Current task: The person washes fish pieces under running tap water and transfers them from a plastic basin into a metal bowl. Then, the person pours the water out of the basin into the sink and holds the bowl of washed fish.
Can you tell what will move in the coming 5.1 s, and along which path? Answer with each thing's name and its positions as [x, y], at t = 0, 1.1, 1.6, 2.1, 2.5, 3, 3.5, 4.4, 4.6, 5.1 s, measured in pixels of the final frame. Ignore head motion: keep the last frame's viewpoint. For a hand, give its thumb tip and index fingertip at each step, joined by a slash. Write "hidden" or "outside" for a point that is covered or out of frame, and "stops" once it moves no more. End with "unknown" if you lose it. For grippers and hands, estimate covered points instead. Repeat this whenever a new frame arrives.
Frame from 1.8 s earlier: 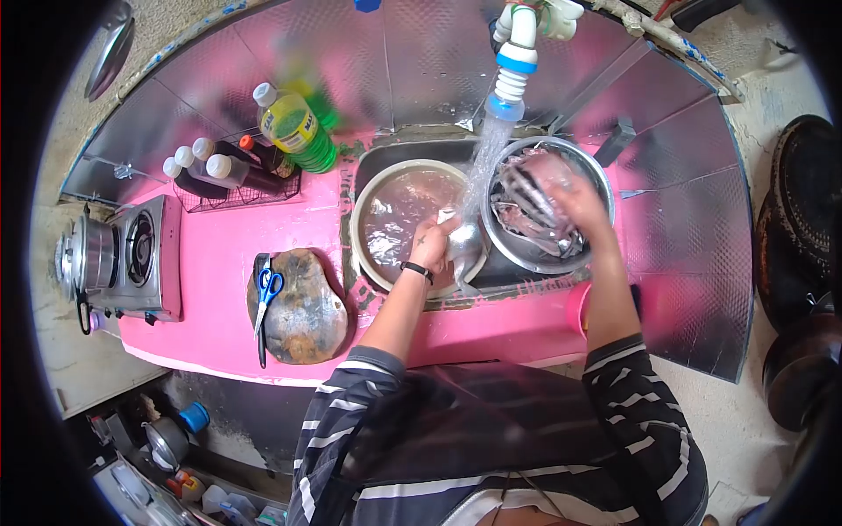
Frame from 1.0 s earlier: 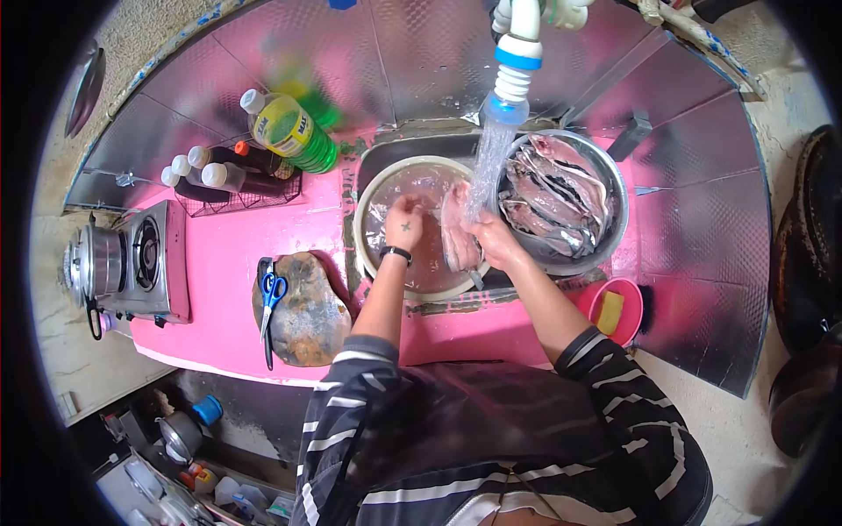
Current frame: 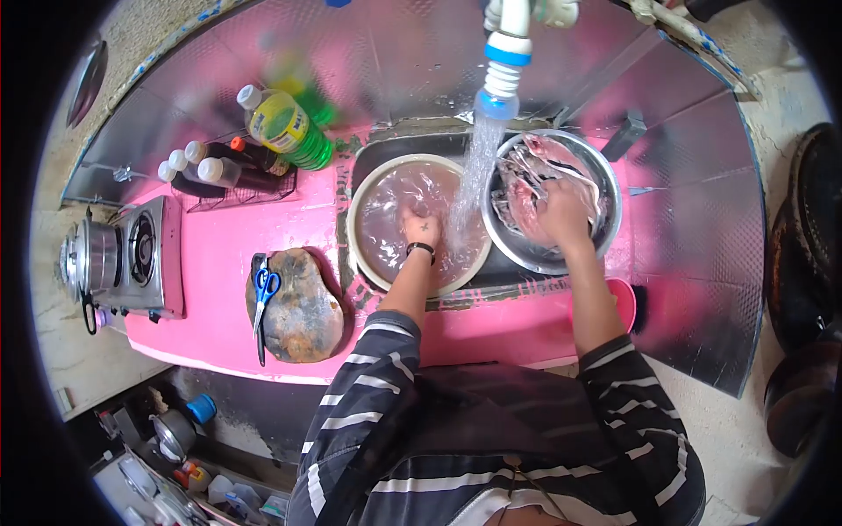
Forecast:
round metal bowl: [553, 203] [553, 203] [553, 203] [553, 203] [553, 203] [553, 203] [553, 203] [552, 215] [546, 219] [468, 287]
split fish piece: [560, 160] [560, 160] [560, 160] [560, 160] [560, 160] [560, 160] [560, 160] [561, 175] [560, 180] [477, 236]
split fish piece: hidden [447, 227] [471, 228] [539, 214] [542, 222] [542, 222] [542, 222] [540, 236] [536, 241] [462, 317]
left hand: [432, 215]/[411, 205] [429, 215]/[442, 214] [442, 208]/[448, 201] [451, 224]/[448, 209] [432, 273]/[428, 269] [443, 225]/[440, 240] [602, 17]/outside [504, 245]/[495, 235] [505, 247]/[505, 232] [425, 342]/[418, 331]
right hand: [539, 200]/[544, 188] [449, 234]/[442, 222] [482, 221]/[474, 207] [557, 220]/[566, 209] [514, 259]/[522, 239] [483, 276]/[479, 268] [540, 274]/[538, 269] [553, 270]/[552, 260] [545, 278]/[543, 269] [487, 350]/[483, 339]

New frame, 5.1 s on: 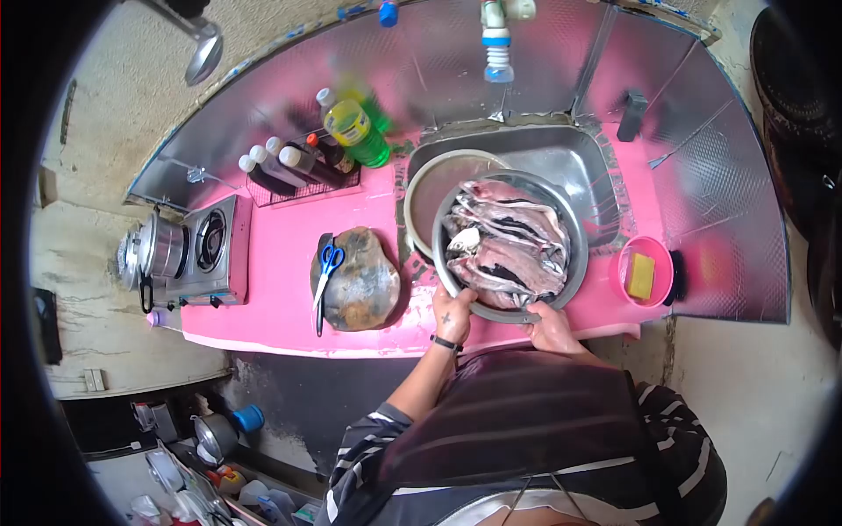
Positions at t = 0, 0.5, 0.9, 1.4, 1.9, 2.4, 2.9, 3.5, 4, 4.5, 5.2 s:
round metal bowl: [509, 246] [454, 303] [457, 300] [459, 295] [460, 295] [459, 275] [458, 275] [459, 275] [451, 277] stops
beige plastic basin: [454, 200] [454, 200] [454, 200] [486, 199] [552, 188] [567, 187] [574, 182] [573, 185] [550, 186] [533, 193] [527, 245]
split fish piece: [513, 201] [454, 253] [454, 253] [456, 255] [458, 255] [458, 234] [457, 233] [459, 233] [450, 232] [456, 235] [457, 236]
split fish piece: [505, 270] [444, 326] [448, 324] [448, 322] [447, 325] [449, 299] stops
left hand: [472, 292]/[465, 282] [418, 349]/[411, 330] [418, 344]/[413, 339] [413, 348]/[414, 336] [414, 348]/[414, 335] [416, 327]/[412, 319] [414, 327]/[413, 321] [417, 326]/[416, 314] [419, 326]/[421, 313] [419, 327]/[426, 314] [420, 326]/[429, 313]
right hand: [531, 304]/[527, 296] [548, 311]/[534, 311] [533, 230]/[538, 225] [537, 206]/[537, 196] [601, 189]/[597, 181] [615, 181]/[612, 174] [617, 182]/[612, 167] [613, 179]/[609, 164] [602, 181]/[602, 173] [611, 199]/[613, 191] [596, 257]/[594, 254]

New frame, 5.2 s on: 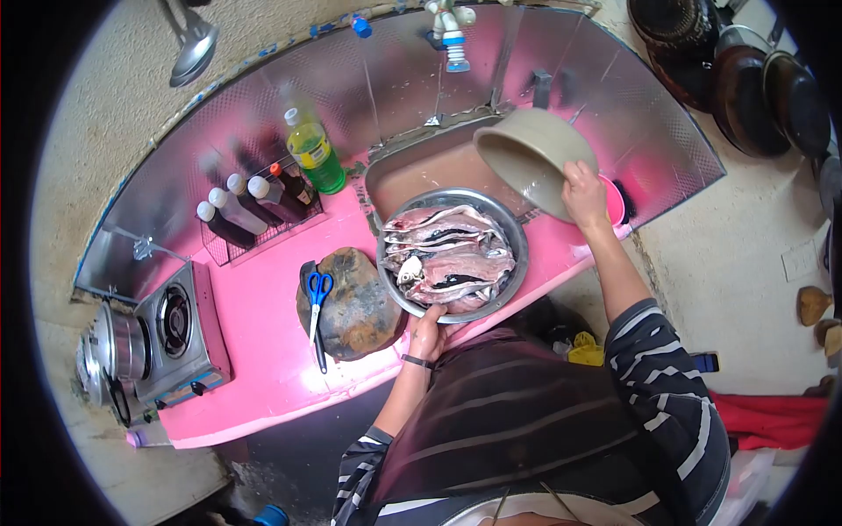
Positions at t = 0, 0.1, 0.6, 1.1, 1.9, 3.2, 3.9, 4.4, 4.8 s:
round metal bowl: [453, 255] [452, 256] [453, 255] [453, 256] [450, 257] [454, 272] [459, 256] [471, 270] [493, 278]
beige plastic basin: [537, 162] [539, 159] [555, 182] [568, 214] [592, 261] [610, 268] [583, 252] [558, 314] [579, 336]
split fish piece: [441, 220] [441, 219] [443, 219] [445, 218] [440, 220] [451, 229] [462, 208] [486, 223] [512, 235]
split fish piece: [455, 275] [454, 276] [455, 276] [455, 278] [446, 282] [442, 297] [442, 287] [440, 295] [459, 299]
left hand: [443, 308]/[444, 296] [443, 309]/[444, 296] [444, 307]/[444, 295] [442, 307]/[442, 298] [442, 310]/[440, 299] [469, 343]/[465, 334] [462, 330]/[455, 313] [483, 327]/[479, 308] [474, 331]/[471, 320]
right hand: [570, 179]/[569, 175] [574, 182]/[574, 177] [600, 195]/[605, 187] [616, 212]/[623, 212] [640, 286]/[642, 276] [638, 285]/[635, 273] [603, 273]/[598, 260] [570, 278]/[561, 275] [605, 281]/[582, 286]

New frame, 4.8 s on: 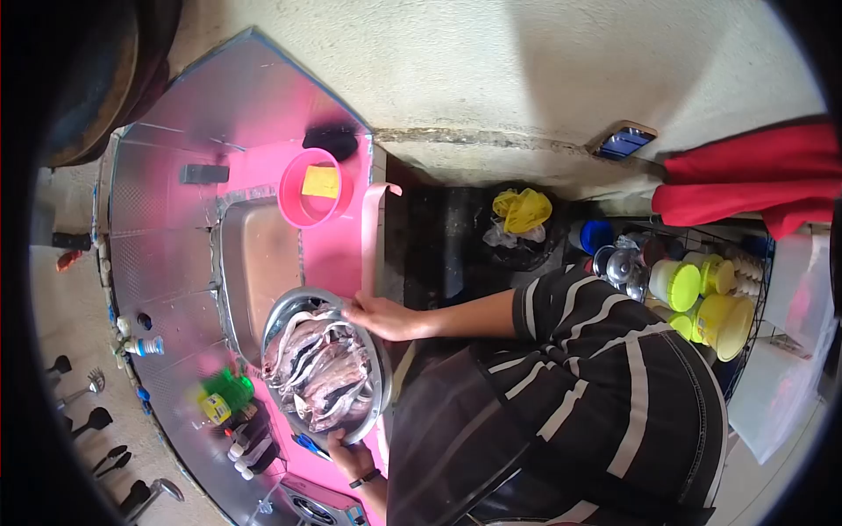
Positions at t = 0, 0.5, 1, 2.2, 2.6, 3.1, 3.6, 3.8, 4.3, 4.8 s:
round metal bowl: [324, 366] [330, 363] [329, 368] [327, 373] [307, 382] [306, 382] [318, 383] stops
split fish piece: [292, 334] [301, 334] [293, 344] [292, 355] [274, 365] [268, 372] [279, 380] stops
split fish piece: [337, 385] [347, 381] [347, 373] [351, 370] [334, 394] [342, 396] [356, 396] [354, 396] stops
left hand: [340, 431]/[336, 420] [354, 432]/[359, 429] [358, 445]/[352, 433] [342, 433]/[343, 425] [311, 429]/[315, 421] [330, 433]/[330, 427] [344, 434]/[346, 433] stops
right hand: [344, 312]/[355, 309] [352, 330]/[363, 317] [403, 324]/[414, 319] [404, 332]/[401, 334] [333, 350]/[342, 339] [270, 243]/[275, 244] [284, 225]/[291, 225] [290, 224]/[295, 222] [276, 251]/[278, 248] [295, 302]/[295, 302]

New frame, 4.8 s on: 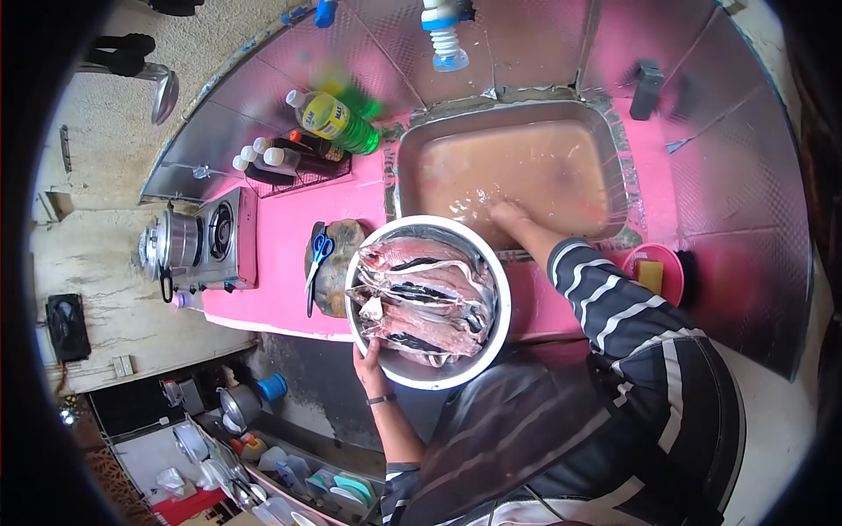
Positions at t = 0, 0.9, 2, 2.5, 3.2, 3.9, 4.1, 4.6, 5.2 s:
split fish piece: [420, 256] [417, 258] [416, 260] [413, 264] [425, 275] [435, 279] [430, 277] [426, 272] [420, 267]
right hand: [496, 213]/[493, 207] [551, 174]/[553, 163] [518, 235]/[518, 235] [530, 247]/[530, 245] [546, 300]/[547, 299] [593, 407]/[594, 403] [589, 411]/[589, 410] [586, 401]/[590, 399] [534, 253]/[537, 248]

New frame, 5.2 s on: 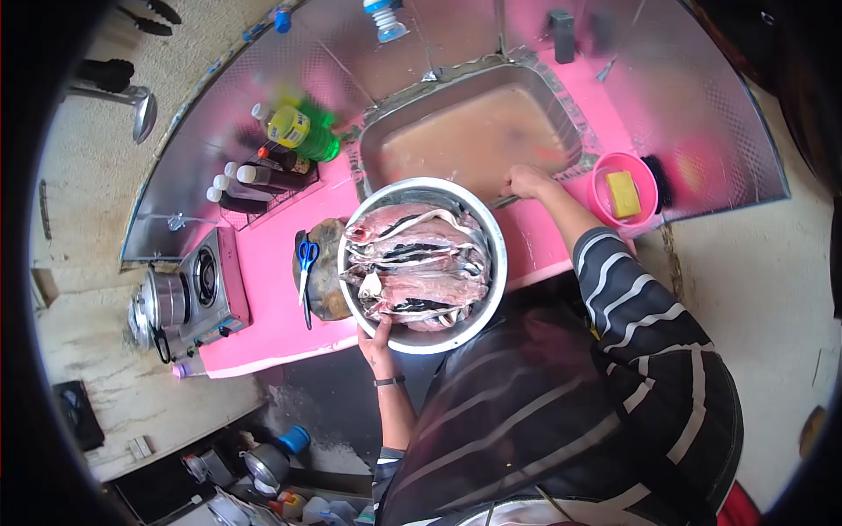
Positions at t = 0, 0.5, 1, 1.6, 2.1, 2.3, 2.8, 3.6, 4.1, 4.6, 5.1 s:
round metal bowl: [422, 266] [422, 265] [415, 274] [410, 278] [416, 274] [417, 271] [423, 266] stops
split fish piece: [405, 224] [405, 223] [393, 229] [388, 234] [399, 230] [399, 227] [403, 225] [403, 233] stops
left hand: [385, 317]/[373, 305] [386, 318]/[373, 303] [385, 321]/[376, 309] [386, 321]/[373, 311] [385, 320]/[374, 308] [385, 320]/[373, 305] [385, 319]/[374, 308] [360, 326]/[378, 323] stops
right hand: [507, 194]/[509, 191] [518, 178]/[521, 179] [503, 194]/[507, 195] [596, 328]/[598, 316] [587, 280]/[593, 276] [564, 224]/[570, 214] [524, 144]/[518, 143] [534, 136]/[534, 139] [533, 137]/[532, 137] [530, 137]/[525, 138] [527, 141]/[527, 144]

